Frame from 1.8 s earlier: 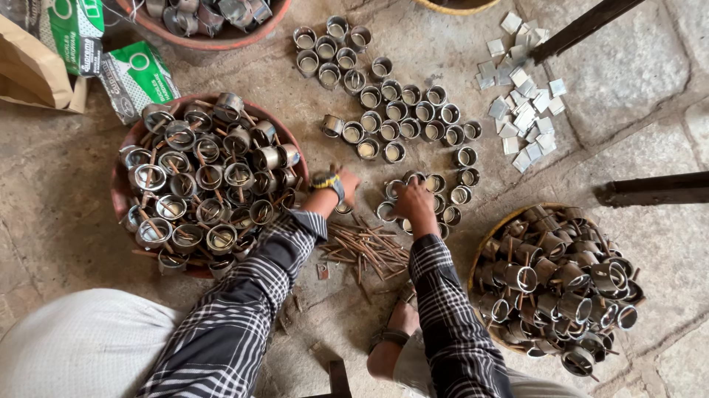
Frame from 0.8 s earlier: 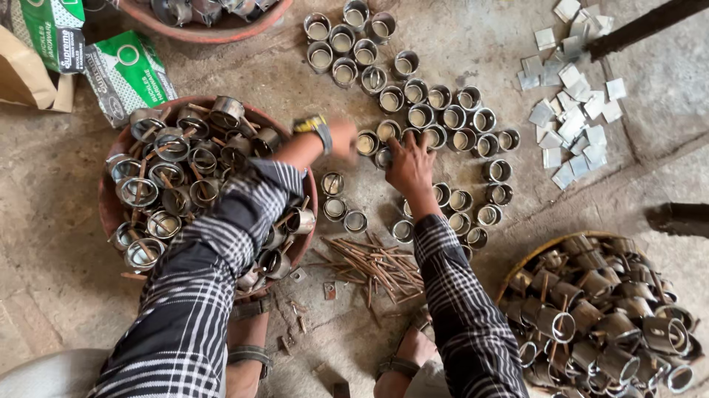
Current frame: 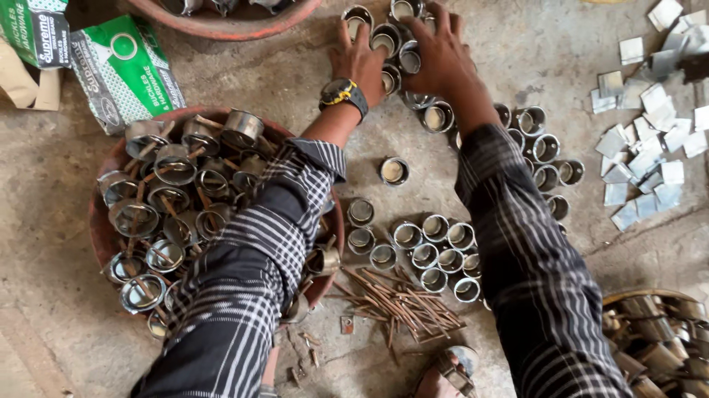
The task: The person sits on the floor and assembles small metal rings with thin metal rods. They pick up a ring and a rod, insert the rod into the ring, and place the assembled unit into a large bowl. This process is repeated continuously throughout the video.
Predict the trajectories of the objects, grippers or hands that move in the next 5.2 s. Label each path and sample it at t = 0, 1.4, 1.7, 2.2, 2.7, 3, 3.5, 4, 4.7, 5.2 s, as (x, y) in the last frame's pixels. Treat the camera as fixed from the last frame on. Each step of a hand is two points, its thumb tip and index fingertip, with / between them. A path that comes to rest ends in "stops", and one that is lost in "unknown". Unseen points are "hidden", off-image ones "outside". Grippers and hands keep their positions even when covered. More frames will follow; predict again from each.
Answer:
short metal cylinder ring: (429, 23) (416, 34) (416, 34) (390, 49) (358, 194) (378, 291) (409, 382) outside (344, 335) (358, 319)
thin metal ring: hidden (403, 78) (403, 78) (405, 77) (457, 232) (405, 345) outside outside (351, 352) (358, 334)
short metal cylinder ring: (357, 21) (388, 153) (384, 158) (384, 158) hidden hidden hidden hidden hidden hidden
short metal cylinder ring: (388, 80) (393, 214) (393, 214) (393, 214) hidden hidden hidden hidden hidden hidden
short metal cylinder ring: (384, 41) (420, 204) (420, 204) (420, 204) hidden hidden hidden hidden hidden hidden
short metal cylinder ring: (411, 57) hidden (431, 183) hidden hidden hidden hidden hidden hidden hidden
short metal cylinder ring: (405, 10) (435, 156) (436, 148) hidden hidden hidden hidden hidden hidden hidden
left hand: (379, 83)/(382, 59) (372, 200)/(383, 182) (396, 63)/(405, 39) (383, 34)/(379, 24) (371, 182)/(364, 175) (387, 280)/(385, 268) (411, 369)/(418, 321) outside/(456, 374) (373, 317)/(356, 305) (376, 306)/(365, 291)
right hand: (410, 87)/(408, 22) (420, 189)/(402, 172) (437, 147)/(425, 132) (406, 94)/(410, 75) (432, 210)/(444, 200) (400, 317)/(401, 306) (439, 365)/(443, 355) outside (391, 264)/(393, 257) (398, 267)/(402, 257)

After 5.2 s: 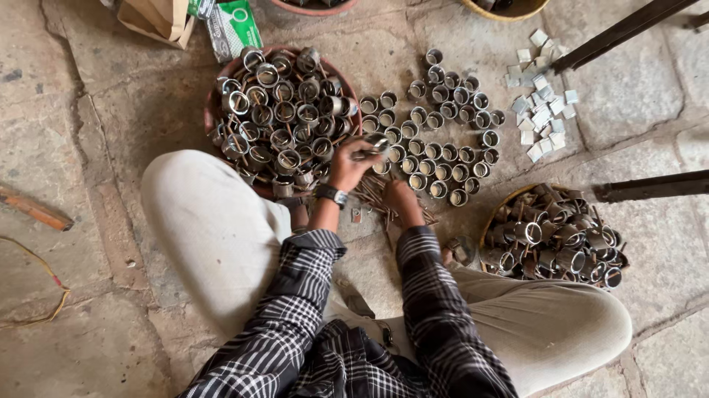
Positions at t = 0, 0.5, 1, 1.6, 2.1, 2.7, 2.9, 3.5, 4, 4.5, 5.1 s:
short metal cylinder ring: (374, 146) (408, 136) (415, 144) (411, 143) (422, 149) (433, 155) (436, 156) (409, 152) (313, 147) (320, 143) (312, 139)
thin metal ring: (377, 144) (411, 135) (419, 142) (415, 141) (426, 147) (437, 154) (440, 154) (408, 151) (310, 144) (317, 140) (308, 135)
thin rusty metal rod: (387, 199) (424, 175) (433, 170) (431, 166) (431, 159) (435, 159) (440, 163) (405, 148) (315, 146) hidden hidden
left hand: (382, 157)/(374, 150) (413, 158)/(403, 143) (417, 166)/(411, 154) (419, 166)/(410, 153) (430, 171)/(424, 158) (438, 178)/(431, 165) (439, 182)/(434, 159) (408, 149)/(392, 128) (407, 136)/(394, 121) (403, 125)/(391, 108) (400, 123)/(390, 107)
right hand: (385, 193)/(387, 188) (430, 198)/(428, 182) (440, 189)/(438, 175) (442, 184)/(440, 174) (443, 188)/(442, 169) (449, 187)/(448, 175) (448, 181)/(452, 176) (419, 158)/(422, 155) (321, 145)/(326, 138) (320, 131)/(319, 126) (323, 125)/(319, 121)

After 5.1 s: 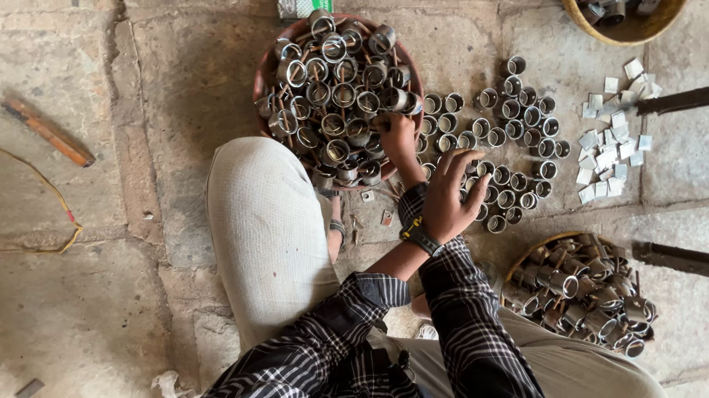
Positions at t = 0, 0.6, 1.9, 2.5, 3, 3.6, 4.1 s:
short metal cylinder ring: hidden hidden (464, 205) (460, 172) (462, 172) (479, 180) (483, 179)
thin rusty metal rod: hidden hidden hidden hidden (520, 201) (500, 233) (514, 243)
left hand: (487, 174)/(481, 151) (492, 180)/(490, 159) (459, 202)/(460, 191) (454, 174)/(452, 165) (459, 177)/(455, 171) (479, 204)/(475, 188) (480, 205)/(479, 188)
right hand: (379, 123)/(376, 118) (383, 122)/(383, 115) (482, 200)/(480, 197) (416, 211)/(424, 211) (515, 206)/(513, 205) (518, 271)/(516, 262) (527, 275)/(531, 269)

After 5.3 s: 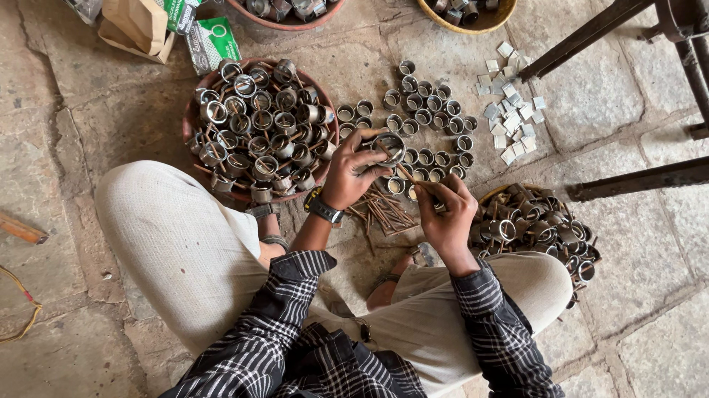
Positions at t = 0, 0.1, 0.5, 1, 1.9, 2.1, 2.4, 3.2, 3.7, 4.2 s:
short metal cylinder ring: (387, 149) (386, 150) (398, 158) (400, 170) (217, 108) (214, 104) (216, 106) (222, 109) stops
thin rusty metal rod: (407, 175) (406, 175) (407, 172) (388, 151) hidden hidden hidden hidden hidden hidden
short metal cylinder ring: hidden hidden hidden hidden (405, 177) (405, 177) (415, 183) (376, 167) (339, 162) (351, 149)
left hand: (391, 170)/(387, 158) (392, 172)/(388, 159) (399, 178)/(399, 165) (405, 164)/(388, 141) (231, 127)/(214, 120) (233, 127)/(215, 120) (241, 116)/(221, 110) (377, 178)/(377, 160) (350, 164)/(344, 162) (342, 146)/(347, 148)
right hand: (417, 188)/(421, 183) (418, 188)/(421, 184) (419, 187)/(420, 185) (408, 190)/(413, 187) (395, 187)/(400, 182) (405, 181)/(413, 177) (412, 180)/(413, 173) (389, 181)/(383, 176) (369, 175)/(367, 164) (365, 203)/(366, 203)

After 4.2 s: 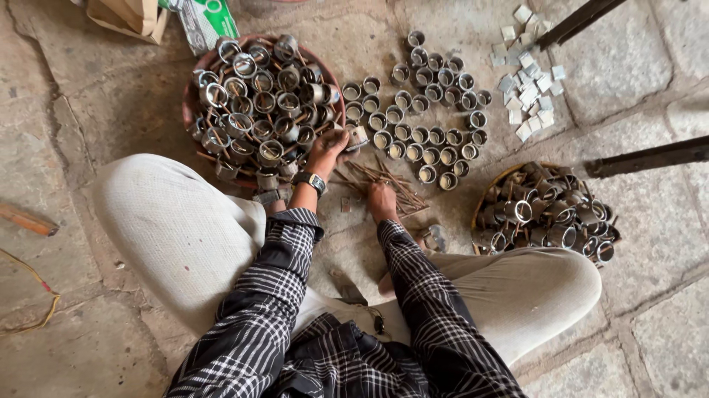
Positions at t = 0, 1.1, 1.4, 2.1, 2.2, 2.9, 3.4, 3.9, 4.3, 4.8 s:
short metal cylinder ring: (354, 138) (372, 113) (372, 112) (399, 132) (399, 134) (403, 139) (202, 75) (194, 111) (179, 95) (197, 104)
thin rusty metal rod: hidden (397, 148) (398, 149) (406, 155) (404, 154) (404, 116) (201, 73) (199, 80) (196, 86) (193, 93)
left hand: (345, 133)/(351, 135) (377, 132)/(369, 122) (379, 132)/(371, 123) (398, 152)/(395, 141) (401, 153)/(399, 142) (409, 136)/(396, 113) (212, 78)/(197, 74) (201, 103)/(180, 97) (181, 78)/(147, 69) (343, 127)/(334, 118)
right hand: (371, 190)/(372, 190) (413, 179)/(408, 166) (415, 178)/(411, 165) (418, 172)/(417, 158) (418, 171)/(418, 157) (401, 164)/(403, 158) (401, 150)/(401, 143) (403, 155)/(402, 147) (417, 171)/(423, 165) (423, 175)/(426, 173)

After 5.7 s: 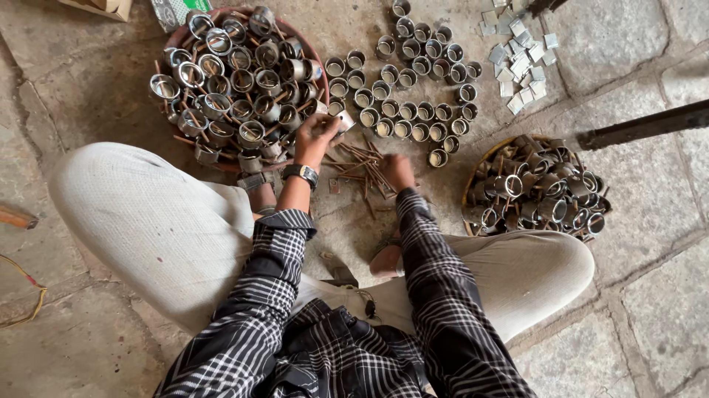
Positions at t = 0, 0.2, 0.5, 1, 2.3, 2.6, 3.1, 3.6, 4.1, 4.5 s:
short metal cylinder ring: (341, 121) (337, 129) (344, 120) (354, 109) (383, 122) (382, 122) (381, 124) (386, 126) (389, 134) (285, 41)
thin rusty metal rod: hidden (376, 156) (374, 157) (381, 145) (400, 150) (398, 150) (396, 151) (394, 144) (380, 114) hidden
left hand: (338, 119)/(336, 120) (329, 120)/(331, 123) (351, 132)/(339, 127) (360, 128)/(350, 120) (385, 145)/(378, 131) (383, 144)/(378, 132) (386, 147)/(377, 134) (394, 147)/(386, 124) (393, 133)/(389, 116) (300, 43)/(293, 32)
right hand: (385, 154)/(383, 158) (380, 172)/(383, 172) (383, 181)/(387, 179) (404, 170)/(399, 160) (404, 160)/(405, 151) (403, 160)/(403, 151) (402, 161)/(402, 153) (404, 155)/(406, 149) (394, 155)/(397, 148) (398, 141)/(401, 129)

